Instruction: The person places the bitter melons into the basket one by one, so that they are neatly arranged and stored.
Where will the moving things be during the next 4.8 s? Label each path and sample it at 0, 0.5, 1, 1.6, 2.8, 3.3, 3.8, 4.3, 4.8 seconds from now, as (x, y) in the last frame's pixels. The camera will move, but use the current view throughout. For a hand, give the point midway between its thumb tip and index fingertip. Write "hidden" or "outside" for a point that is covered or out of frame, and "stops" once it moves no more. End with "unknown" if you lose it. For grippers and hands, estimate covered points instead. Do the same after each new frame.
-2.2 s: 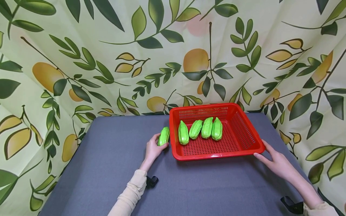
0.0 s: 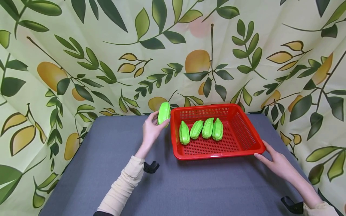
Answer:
green bitter melon: (164, 113) (168, 106) (177, 103) (188, 106) (209, 105) (216, 108) (222, 112) (224, 114) (228, 118)
left hand: (165, 116) (169, 108) (179, 106) (190, 108) (213, 106) (220, 109) (227, 114) (229, 115) (233, 119)

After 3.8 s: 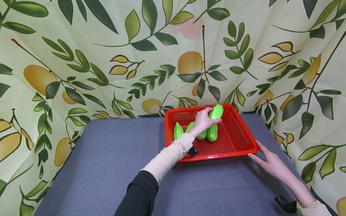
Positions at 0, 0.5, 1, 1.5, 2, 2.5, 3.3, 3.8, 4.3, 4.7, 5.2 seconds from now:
green bitter melon: (216, 113) (217, 115) (222, 119) (223, 122) (223, 125) (224, 127) (224, 130) stops
left hand: (220, 114) (222, 116) (227, 119) (228, 122) (228, 127) (229, 130) (228, 131) (230, 121) (224, 119) (213, 116) (195, 116)

